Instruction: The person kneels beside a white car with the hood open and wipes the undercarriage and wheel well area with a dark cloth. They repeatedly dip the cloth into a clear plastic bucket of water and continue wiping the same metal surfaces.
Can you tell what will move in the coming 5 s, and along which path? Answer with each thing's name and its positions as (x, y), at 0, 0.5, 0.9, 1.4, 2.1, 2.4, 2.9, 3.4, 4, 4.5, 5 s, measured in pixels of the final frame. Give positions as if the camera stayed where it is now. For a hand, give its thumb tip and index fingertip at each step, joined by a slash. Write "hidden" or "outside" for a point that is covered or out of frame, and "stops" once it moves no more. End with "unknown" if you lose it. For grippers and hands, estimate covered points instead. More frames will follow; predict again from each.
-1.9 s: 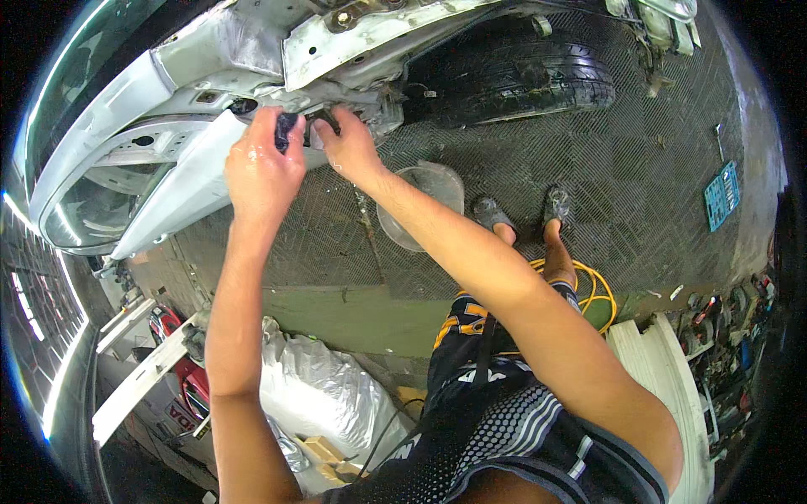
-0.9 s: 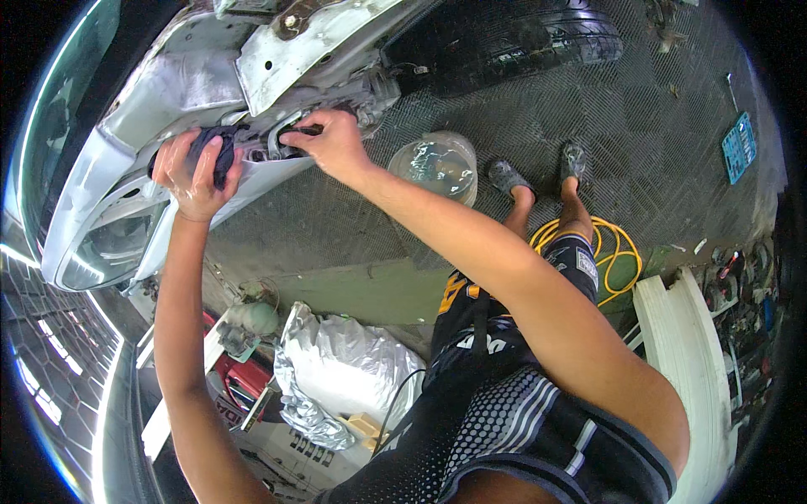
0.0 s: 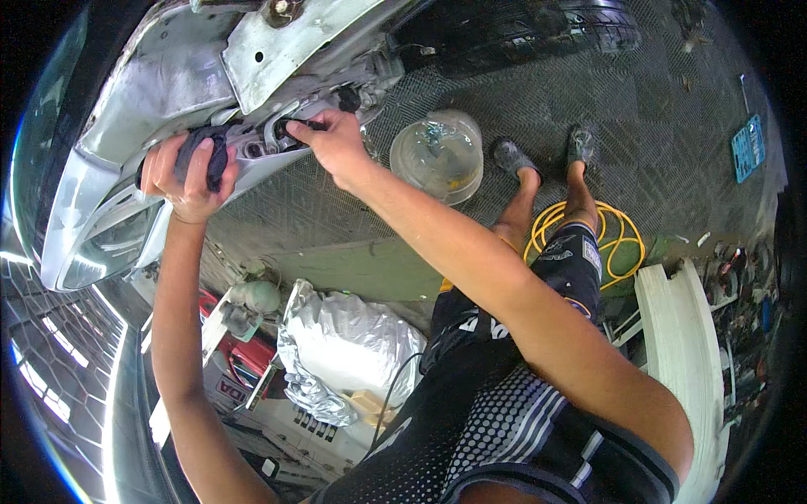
small black piece of sandpaper: (300, 126) (302, 128) (309, 132) (296, 129) (319, 122) (304, 126) (309, 127) (301, 121) (289, 129) stops
right hand: (287, 134)/(298, 135) (290, 135)/(304, 135) (287, 141)/(301, 135) (283, 139)/(303, 134) (306, 126)/(316, 123) (301, 130)/(306, 125) (302, 129)/(310, 122) (298, 127)/(309, 123) (323, 142)/(301, 130) (333, 133)/(304, 125) (319, 135)/(300, 129)

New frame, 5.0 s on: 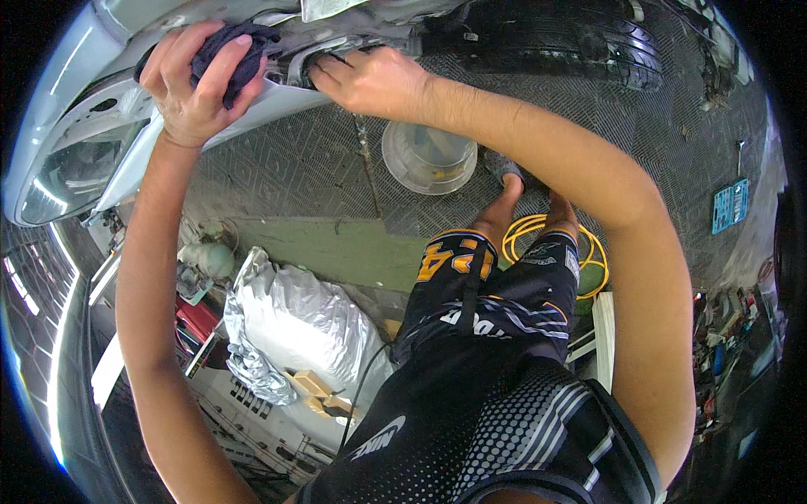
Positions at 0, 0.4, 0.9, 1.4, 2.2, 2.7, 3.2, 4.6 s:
dark navy cloth: (232, 59) (225, 63) (226, 60) (226, 61) (221, 58) (221, 59) (225, 59) (401, 276)
small black piece of sandpaper: (311, 66) (334, 65) (320, 68) (325, 71) (320, 57) (281, 77) (268, 68) (645, 277)
left hand: (257, 61)/(250, 36) (257, 62)/(245, 40) (259, 63)/(244, 41) (256, 63)/(245, 42) (254, 59)/(238, 39) (252, 59)/(240, 38) (251, 57)/(237, 37) (406, 267)/(396, 261)
right hand: (341, 85)/(323, 72) (357, 68)/(343, 50) (306, 68)/(315, 59) (309, 81)/(329, 72) (305, 64)/(317, 58) (298, 80)/(297, 72) (285, 76)/(285, 73) (642, 272)/(644, 275)

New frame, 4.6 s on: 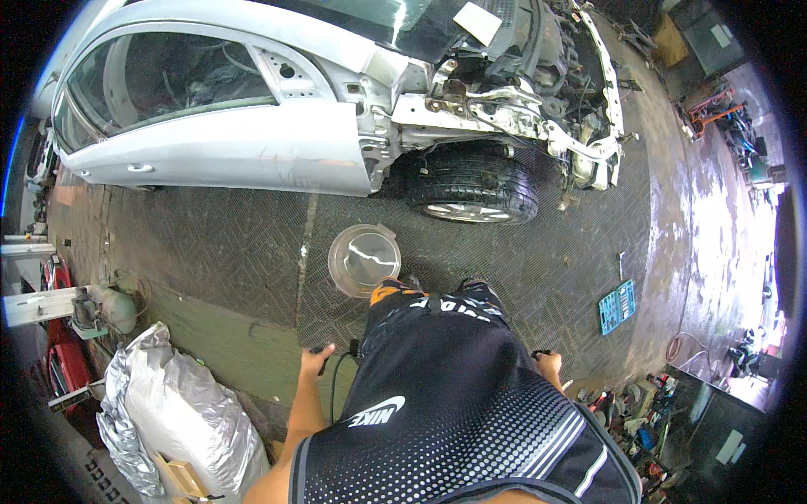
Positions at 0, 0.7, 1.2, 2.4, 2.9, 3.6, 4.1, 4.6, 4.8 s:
dark navy cloth: (320, 359) (342, 355) (390, 371) (403, 404) (422, 254) (376, 223) (376, 219) (369, 223) (363, 222)
small black piece of sandpaper: (540, 354) (530, 234) (569, 268) (534, 239) (429, 239) (366, 208) (365, 203) (345, 177) (349, 182)
left hand: (329, 348)/(316, 349) (345, 354)/(337, 349) (396, 361)/(386, 362) (415, 396)/(401, 399) (414, 236)/(393, 236) (366, 213)/(363, 206) (362, 210)/(355, 207) (344, 185)/(341, 185) (333, 187)/(330, 188)
right hand: (535, 350)/(538, 354) (527, 236)/(531, 239) (566, 268)/(567, 269) (533, 237)/(535, 238) (426, 236)/(421, 239) (374, 208)/(369, 208) (372, 204)/(367, 203) (366, 205)/(358, 204) (360, 204)/(353, 204)

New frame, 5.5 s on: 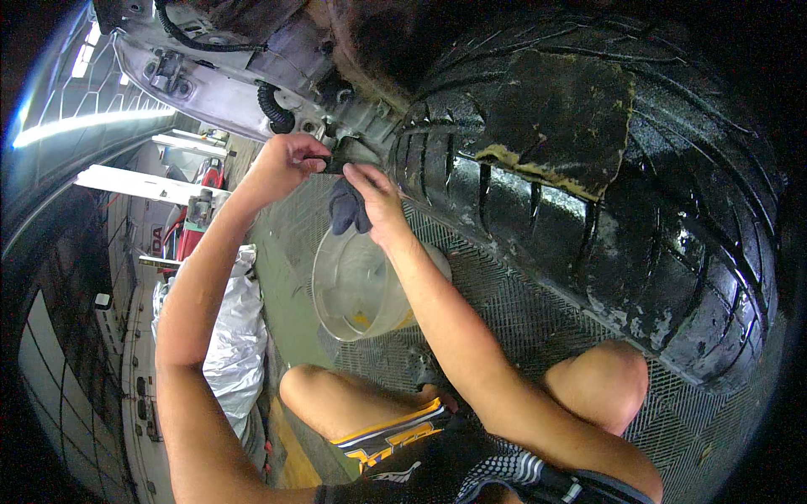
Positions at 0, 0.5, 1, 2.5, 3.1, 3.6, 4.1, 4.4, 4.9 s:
dark navy cloth: (348, 207) (355, 214) (352, 215) (379, 209) (385, 208) (387, 210) (387, 209) (383, 210) (358, 216)
small black piece of sandpaper: (330, 164) (336, 179) (333, 184) hidden hidden hidden (284, 157) (332, 197) hidden
left hand: (325, 165)/(327, 154) (322, 182)/(334, 171) (329, 191)/(333, 179) (312, 129)/(309, 128) (307, 131)/(304, 130) (311, 132)/(306, 132) (272, 165)/(272, 161) (320, 205)/(317, 193) (291, 124)/(283, 123)
right hand: (347, 169)/(343, 168) (342, 178)/(339, 180) (343, 181)/(338, 176) (393, 173)/(386, 180) (408, 172)/(393, 185) (414, 181)/(395, 185) (411, 182)/(392, 187) (394, 184)/(384, 190) (350, 187)/(348, 189)

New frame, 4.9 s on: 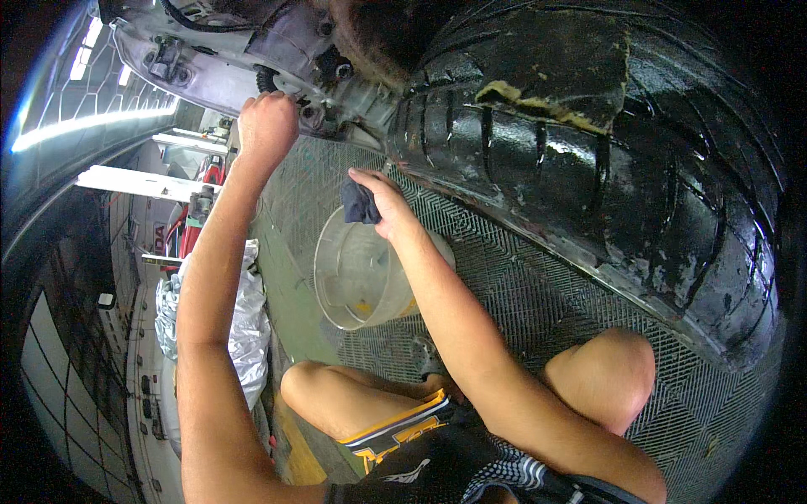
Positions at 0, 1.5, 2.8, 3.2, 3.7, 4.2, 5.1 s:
dark navy cloth: (361, 200) (380, 213) (372, 257) hidden hidden hidden hidden
small black piece of sandpaper: hidden (364, 184) (400, 164) (372, 126) (363, 143) (357, 129) (351, 129)
left hand: (292, 109)/(284, 108) (361, 190)/(356, 187) (371, 257)/(376, 245) (449, 299)/(453, 289) (415, 294)/(417, 289) (414, 285)/(421, 293) (417, 283)/(421, 286)
right hand: (352, 171)/(351, 173) (378, 178)/(372, 189) (399, 162)/(405, 156) (382, 144)/(374, 132) (374, 154)/(365, 140) (363, 141)/(359, 126) (348, 131)/(355, 132)

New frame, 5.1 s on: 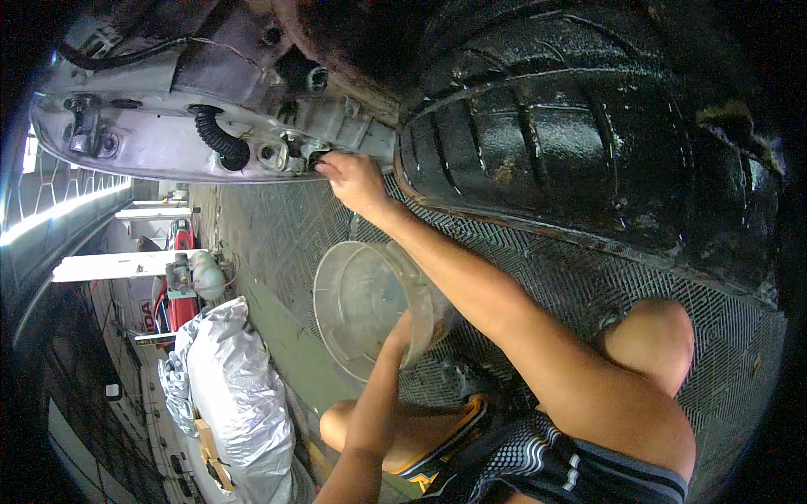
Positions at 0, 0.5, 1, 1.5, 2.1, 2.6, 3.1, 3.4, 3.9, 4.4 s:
small black piece of sandpaper: (319, 160) (336, 165) (313, 170) (321, 160) (315, 167) (326, 148) (339, 153) (326, 153) (325, 158) (317, 147)
left hand: (430, 307)/(434, 307) (428, 315)/(432, 312) (424, 322)/(427, 317) (427, 319)/(429, 311) (431, 321)/(432, 310) (434, 314)/(435, 301) (436, 321)/(436, 301) (436, 322)/(437, 306) (440, 323)/(442, 304) (444, 322)/(444, 304)
right hand: (317, 163)/(323, 162) (336, 170)/(341, 168) (328, 181)/(331, 172) (329, 166)/(329, 160) (328, 174)/(331, 167) (330, 150)/(339, 154) (331, 158)/(337, 151) (325, 163)/(336, 157) (329, 166)/(338, 156) (324, 159)/(319, 147)

